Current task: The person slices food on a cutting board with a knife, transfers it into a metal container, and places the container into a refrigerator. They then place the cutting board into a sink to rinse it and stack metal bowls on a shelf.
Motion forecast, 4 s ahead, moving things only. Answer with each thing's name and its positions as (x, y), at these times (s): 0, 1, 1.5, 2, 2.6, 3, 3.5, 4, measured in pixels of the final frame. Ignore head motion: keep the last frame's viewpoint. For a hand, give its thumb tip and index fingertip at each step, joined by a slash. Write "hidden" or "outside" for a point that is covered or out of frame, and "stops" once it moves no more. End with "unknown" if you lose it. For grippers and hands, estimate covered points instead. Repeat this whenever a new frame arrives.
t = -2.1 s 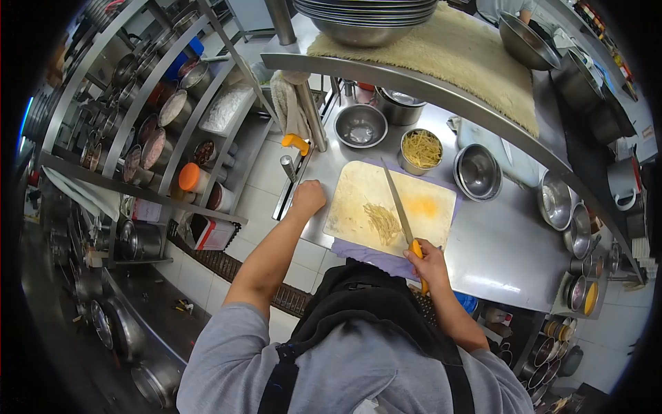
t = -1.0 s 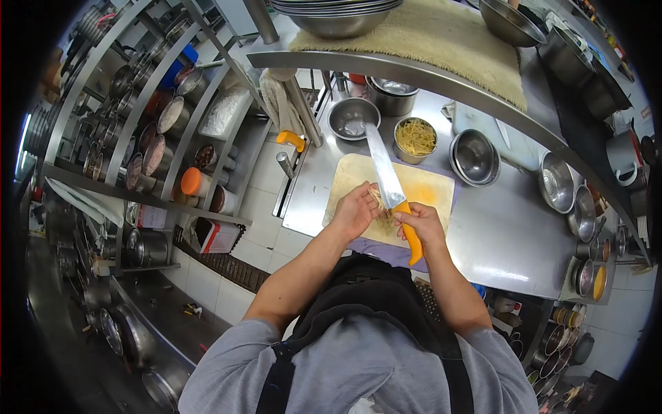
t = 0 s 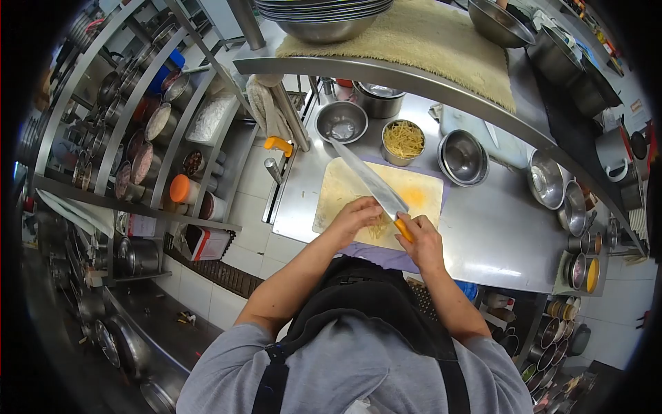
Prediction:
chef's knife with orange handle: (381, 193) (394, 237) (419, 252) (407, 254) (380, 247) (416, 208) (426, 256) (417, 233)
pile of pale yellow sliced food strips: (378, 225) (378, 225) (391, 227) (383, 222) (369, 210) (414, 139) (407, 139) (407, 139)
left hand: (378, 206)/(380, 201) (336, 188)/(335, 182) (375, 210)/(374, 198) (372, 212)/(364, 197) (368, 199)/(364, 190) (412, 127)/(411, 115) (406, 123)/(405, 122) (399, 122)/(403, 118)
right hand: (400, 235)/(401, 213) (406, 276)/(409, 260) (420, 284)/(428, 267) (408, 281)/(414, 264) (381, 270)/(386, 249) (414, 231)/(419, 210) (423, 288)/(428, 272) (421, 275)/(426, 256)

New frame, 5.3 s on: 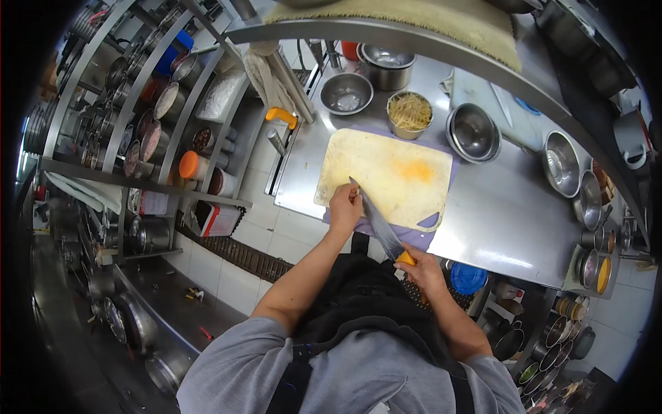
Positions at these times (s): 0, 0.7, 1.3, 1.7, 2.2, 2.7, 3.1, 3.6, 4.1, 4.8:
chef's knife with orange handle: (385, 234) (438, 196) (449, 207) (437, 192) (448, 239) (434, 222) (373, 221) (323, 214) (276, 180) (230, 93)
left hand: (359, 193)/(356, 183) (413, 140)/(433, 133) (402, 129)/(402, 117) (432, 190)/(435, 193) (400, 122)/(398, 120) (388, 135)/(383, 131) (386, 236)/(388, 240) (276, 155)/(273, 150) (265, 177)/(265, 166) (228, 181)/(227, 170)
right hand: (396, 264)/(402, 242) (432, 219)/(443, 198) (441, 235)/(455, 215) (432, 232)/(439, 224) (442, 275)/(448, 268) (437, 277)/(444, 255) (399, 267)/(399, 245) (333, 240)/(334, 220) (282, 195)/(288, 186) (229, 110)/(240, 95)

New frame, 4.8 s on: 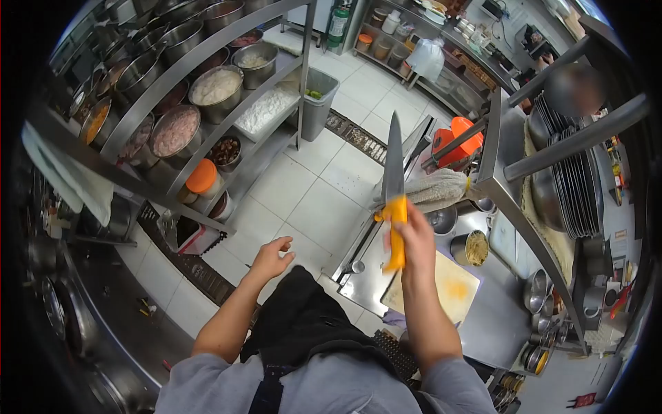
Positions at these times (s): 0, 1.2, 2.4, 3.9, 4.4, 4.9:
chef's knife with orange handle: (394, 191) (424, 113) hidden hidden hidden hidden
left hand: (292, 253)/(291, 236) (253, 205)/(254, 201) (391, 267)/(394, 267) (472, 230)/(470, 232) (476, 243)/(473, 241) (522, 294)/(524, 288)
right hand: (397, 220)/(399, 198) (435, 105)/(437, 99) (265, 403)/(265, 403) (291, 389)/(291, 385) outside outside

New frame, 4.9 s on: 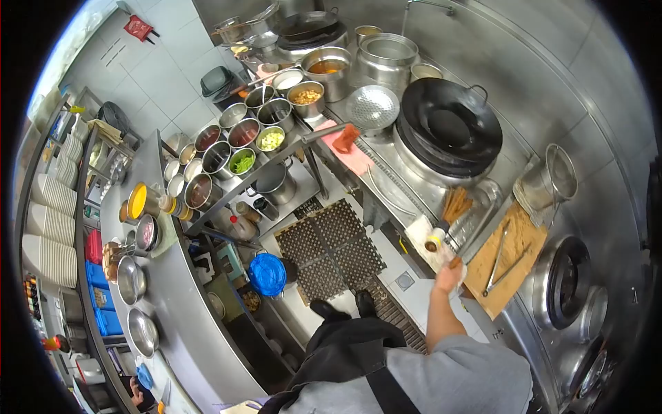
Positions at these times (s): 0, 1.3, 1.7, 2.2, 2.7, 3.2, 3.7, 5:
stained cream cutting board: (240, 408) (240, 408) (240, 408) (240, 408) (240, 408) (240, 408) (271, 410) outside
long metal wok spatula with wooden handle: (477, 230) (468, 126) (467, 156) (467, 156) (467, 156) hidden hidden hidden
bamboo wok brush: (449, 216) (449, 216) (451, 210) (396, 167) hidden hidden hidden hidden
left hand: (179, 404)/(176, 403) (262, 248)/(262, 252) (256, 194)/(257, 193) (241, 269)/(240, 267) (266, 268)/(265, 268) (337, 388)/(335, 386) outside outside
right hand: (451, 256)/(462, 251) (465, 168)/(471, 154) (444, 212)/(452, 211) (411, 189)/(415, 170) (441, 243)/(451, 228) (325, 253)/(321, 248) (272, 395)/(267, 391) outside

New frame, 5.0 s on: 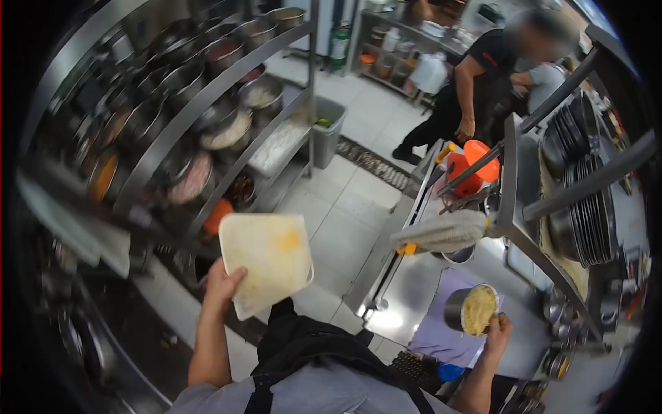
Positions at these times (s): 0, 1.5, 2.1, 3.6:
stained cream cutting board: (266, 259) (364, 89) (372, 64) (326, 42)
round metal container of yellow strips: (473, 310) (499, 98) (506, 109) outside
left hand: (243, 268)/(242, 259) (356, 81)/(355, 81) (368, 60)/(369, 58) (326, 42)/(325, 43)
right hand: (492, 312)/(490, 322) (512, 116)/(512, 123) (514, 125)/(512, 129) outside

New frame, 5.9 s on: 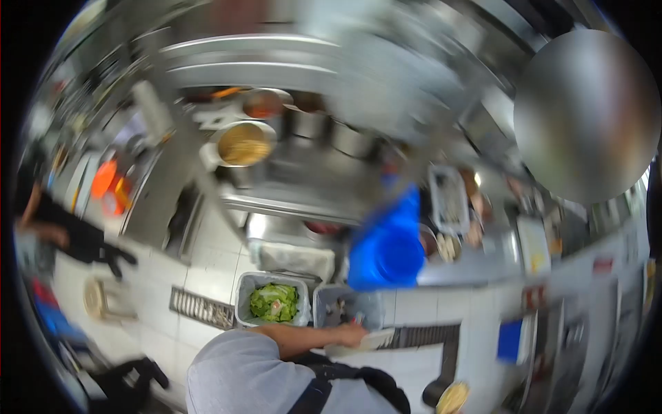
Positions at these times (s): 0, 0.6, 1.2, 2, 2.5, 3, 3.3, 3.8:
stained cream cutting board: hidden (448, 360) (545, 348) (575, 378) (558, 383) stops

